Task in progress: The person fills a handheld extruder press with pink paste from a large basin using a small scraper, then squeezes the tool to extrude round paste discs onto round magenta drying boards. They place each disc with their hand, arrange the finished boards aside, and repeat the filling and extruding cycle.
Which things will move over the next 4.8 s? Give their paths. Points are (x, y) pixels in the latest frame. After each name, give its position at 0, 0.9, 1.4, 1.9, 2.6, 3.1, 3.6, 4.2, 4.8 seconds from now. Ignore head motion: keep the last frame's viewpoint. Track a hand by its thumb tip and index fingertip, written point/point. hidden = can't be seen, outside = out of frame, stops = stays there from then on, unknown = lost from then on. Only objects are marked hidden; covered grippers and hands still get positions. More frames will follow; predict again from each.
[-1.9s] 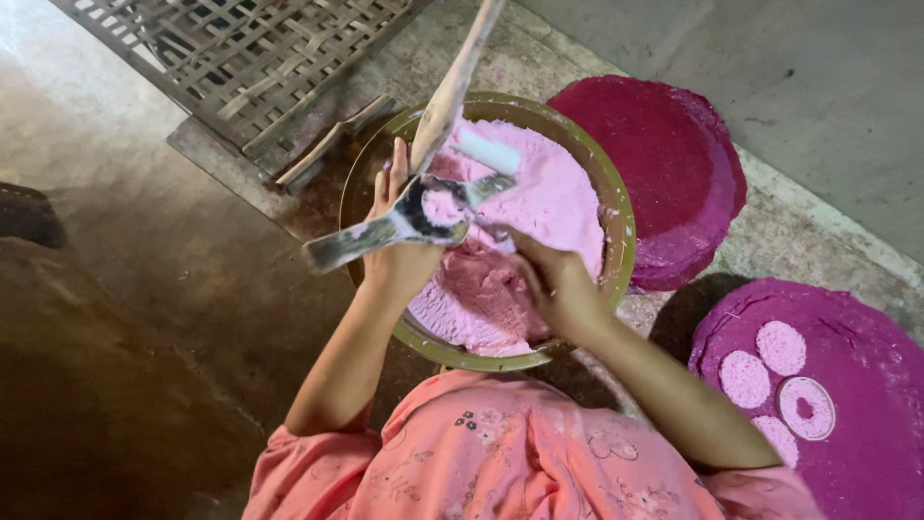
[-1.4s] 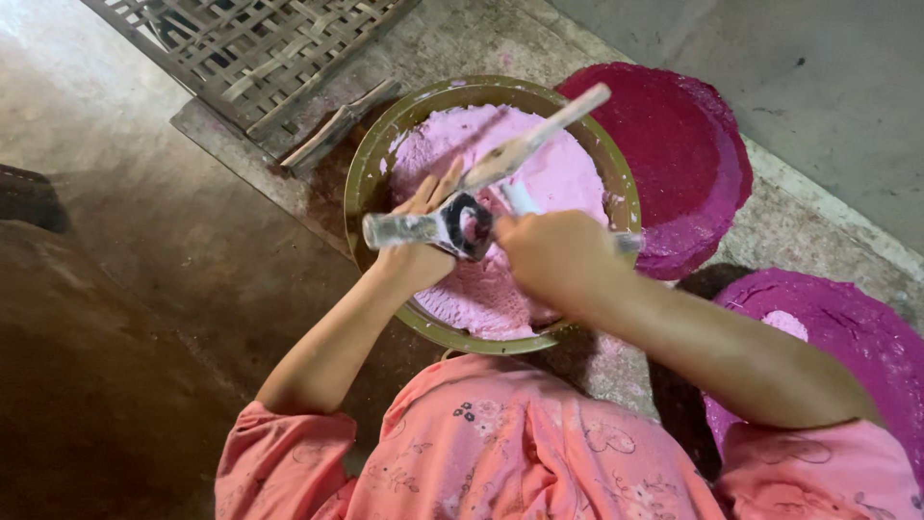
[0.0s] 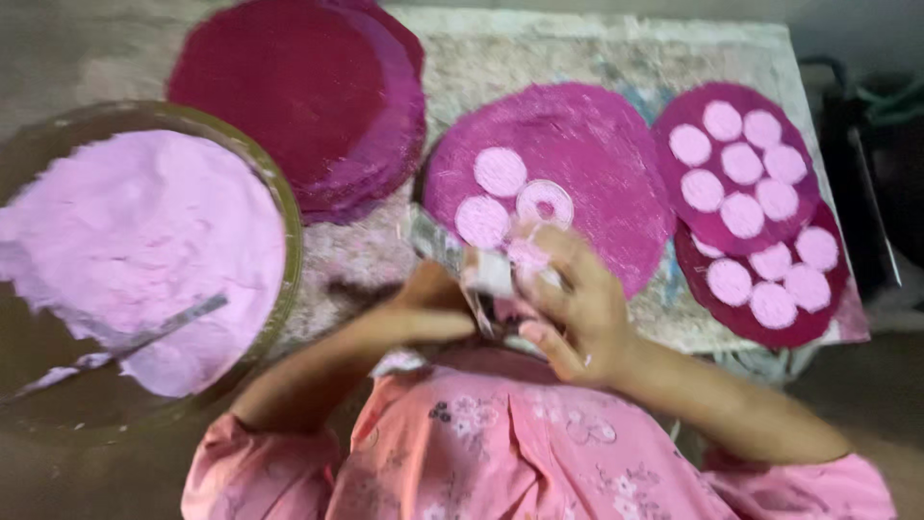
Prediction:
metal extruder press with brass barrel: (498, 296) (585, 182) (595, 178) (624, 182) (698, 232) (707, 236) (723, 245) (734, 233) (706, 235)
white ring mold: (544, 205) (544, 205) (544, 205) (544, 205) (541, 209) (537, 210) (579, 227) (603, 263) (469, 246)
round magenta drying mat: (552, 195) (552, 195) (552, 195) (552, 195) (552, 195) (552, 195) (552, 195) (547, 203) (532, 206)
left hand: (517, 320)/(527, 284) (480, 68)/(509, 81) (504, 62)/(536, 66) (520, 230)/(538, 182) (510, 242)/(529, 207) (540, 247)/(530, 170) (580, 266)/(574, 183) (456, 274)/(431, 247) (470, 251)/(474, 240)
right hand: (527, 320)/(536, 253) (635, 210)/(622, 259) (648, 204)/(623, 242) (675, 222)/(622, 231) (729, 303)/(657, 262) (735, 306)/(669, 264) (747, 317)/(678, 266) (755, 307)/(686, 257) (731, 311)/(667, 261)

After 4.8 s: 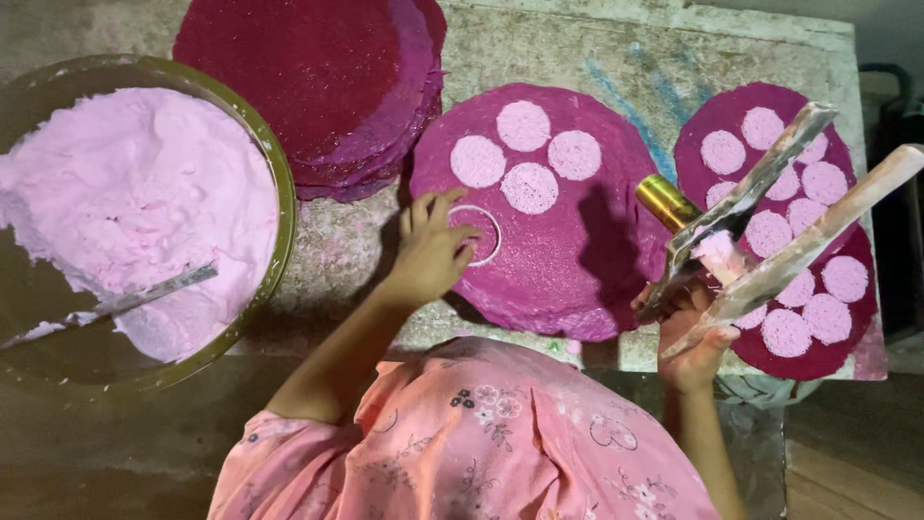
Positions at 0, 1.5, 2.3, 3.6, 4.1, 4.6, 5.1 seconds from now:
metal extruder press with brass barrel: (718, 253) (708, 250) (531, 246) (490, 183) (508, 174) (531, 184) (633, 225)
white ring mold: (471, 235) (455, 242) (469, 216) stops
left hand: (470, 241)/(476, 230) (439, 223)/(436, 201) (403, 118)/(496, 102) (362, 89)/(394, 109) (386, 84)/(417, 103) (429, 142)/(445, 118) (490, 248)/(465, 170)
right hand: (731, 336)/(673, 274) (715, 332)/(664, 272) (612, 257)/(558, 275) (526, 198)/(539, 227) (546, 186)/(556, 219) (574, 226)/(558, 221) (666, 293)/(622, 254)

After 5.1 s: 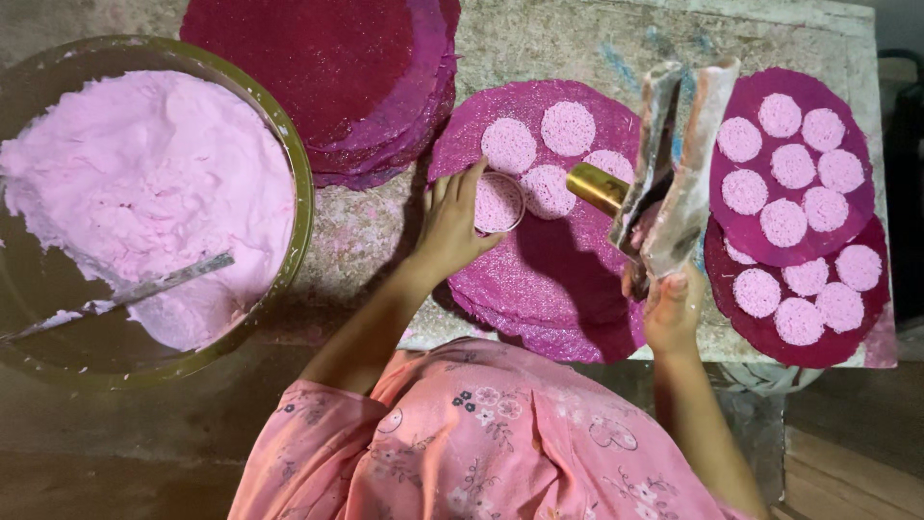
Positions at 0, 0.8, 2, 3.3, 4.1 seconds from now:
metal extruder press with brass barrel: (654, 214) (656, 238) (176, 338) (41, 285) (76, 294)
thin metal scraper: (124, 298) (124, 298) hidden (168, 285) hidden
white ring mold: (494, 202) (498, 262) (471, 272) stops
left hand: (503, 236)/(480, 157) (513, 306)/(480, 209) (177, 361)/(208, 336) (68, 257)/(39, 254) (68, 251)/(34, 257)
right hand: (689, 282)/(641, 242) (665, 311)/(634, 269) (299, 196)/(266, 207) (198, 260)/(134, 253) (175, 226)/(181, 218)

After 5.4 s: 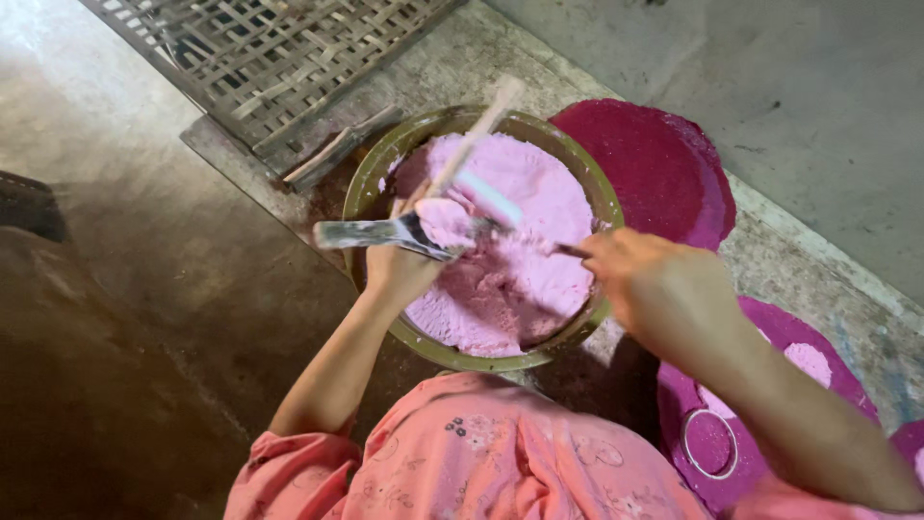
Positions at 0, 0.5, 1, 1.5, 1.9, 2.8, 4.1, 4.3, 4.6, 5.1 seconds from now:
metal extruder press with brass barrel: (437, 227) (457, 210) (479, 246) (438, 253) (438, 253) (415, 203) (739, 440) (798, 489) (819, 480) outside
thin metal scraper: (563, 248) (558, 248) (566, 265) (570, 261) (560, 261) (499, 278) (449, 310) stops
left hand: (463, 248)/(449, 206) (473, 219)/(466, 183) (474, 243)/(454, 179) (455, 268)/(460, 234) (456, 267)/(462, 234) (439, 221)/(423, 178) (693, 449)/(700, 412) (752, 497)/(760, 464) outside/(860, 474) (759, 395)/(824, 381)
right hand: (585, 273)/(574, 251) (557, 280)/(550, 248) (570, 275)/(563, 265) (607, 293)/(589, 276) (591, 288)/(579, 273) (515, 293)/(501, 258) outside outside outside outside

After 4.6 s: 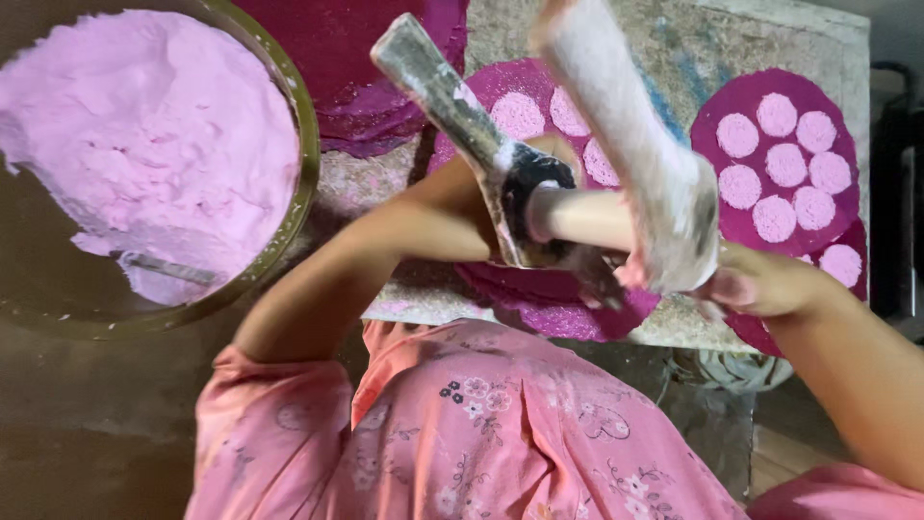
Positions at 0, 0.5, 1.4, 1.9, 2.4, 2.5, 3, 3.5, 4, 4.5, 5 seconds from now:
metal extruder press with brass barrel: (563, 214) (602, 245) (552, 217) (533, 197) (548, 192) (544, 194) (554, 221) (649, 241) (666, 249) (672, 256) (680, 254)
left hand: (537, 268)/(572, 191) (458, 172)/(498, 119) (421, 125)/(447, 122) (404, 84)/(431, 92) (429, 88)/(453, 91) (426, 87)/(452, 91) (431, 149)/(455, 146) (489, 275)/(474, 252) (486, 244)/(486, 241) (495, 261)/(476, 203) (518, 270)/(491, 200)
right hand: (689, 274)/(621, 237) (725, 250)/(688, 282) (620, 223)/(597, 281) (593, 221)/(579, 260) (608, 212)/(600, 259) (605, 213)/(598, 262) (625, 264)/(578, 258) (694, 316)/(652, 276) (709, 323)/(655, 274) (706, 330)/(652, 276) (716, 328)/(661, 269)

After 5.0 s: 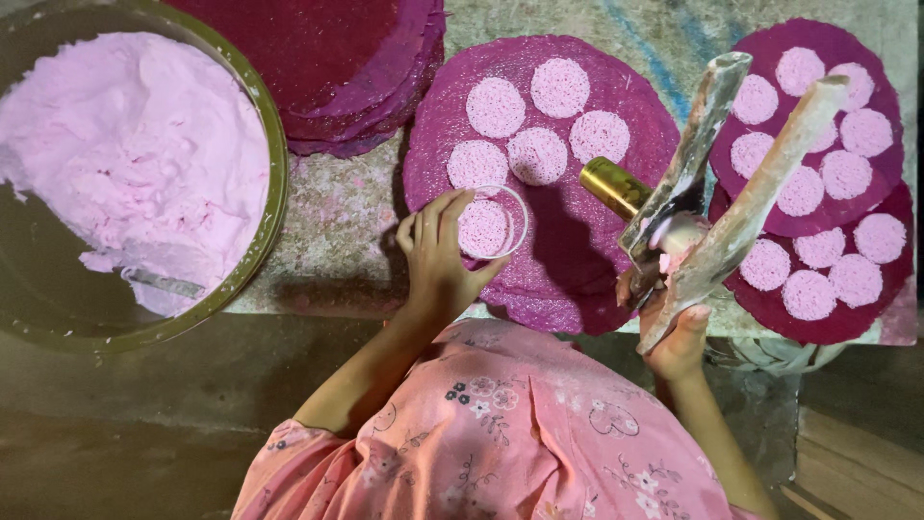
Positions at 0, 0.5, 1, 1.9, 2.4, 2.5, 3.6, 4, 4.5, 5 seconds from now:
metal extruder press with brass barrel: (676, 238) (721, 265) (699, 255) (577, 198) (561, 181) (560, 192) (670, 185) (720, 243) (725, 255) (752, 271)
white ring mold: (492, 221) (546, 220) (547, 221) (547, 221) (547, 221) (547, 221) (547, 221) (546, 218) (544, 219) (608, 198)
left hand: (509, 263)/(473, 193) (517, 248)/(530, 231) (530, 224)/(555, 180) (461, 105)/(487, 134) (443, 77)/(471, 108) (449, 93)/(475, 120) (544, 238)/(560, 158) (525, 255)/(567, 175) (529, 253)/(566, 171) (590, 234)/(630, 146)
right hand: (712, 317)/(659, 254) (741, 352)/(697, 279) (726, 331)/(665, 285) (628, 211)/(642, 256) (603, 203)/(606, 219) (606, 209)/(611, 240) (712, 255)/(665, 232) (745, 301)/(690, 273) (746, 309)/(692, 280) (763, 331)/(711, 299)

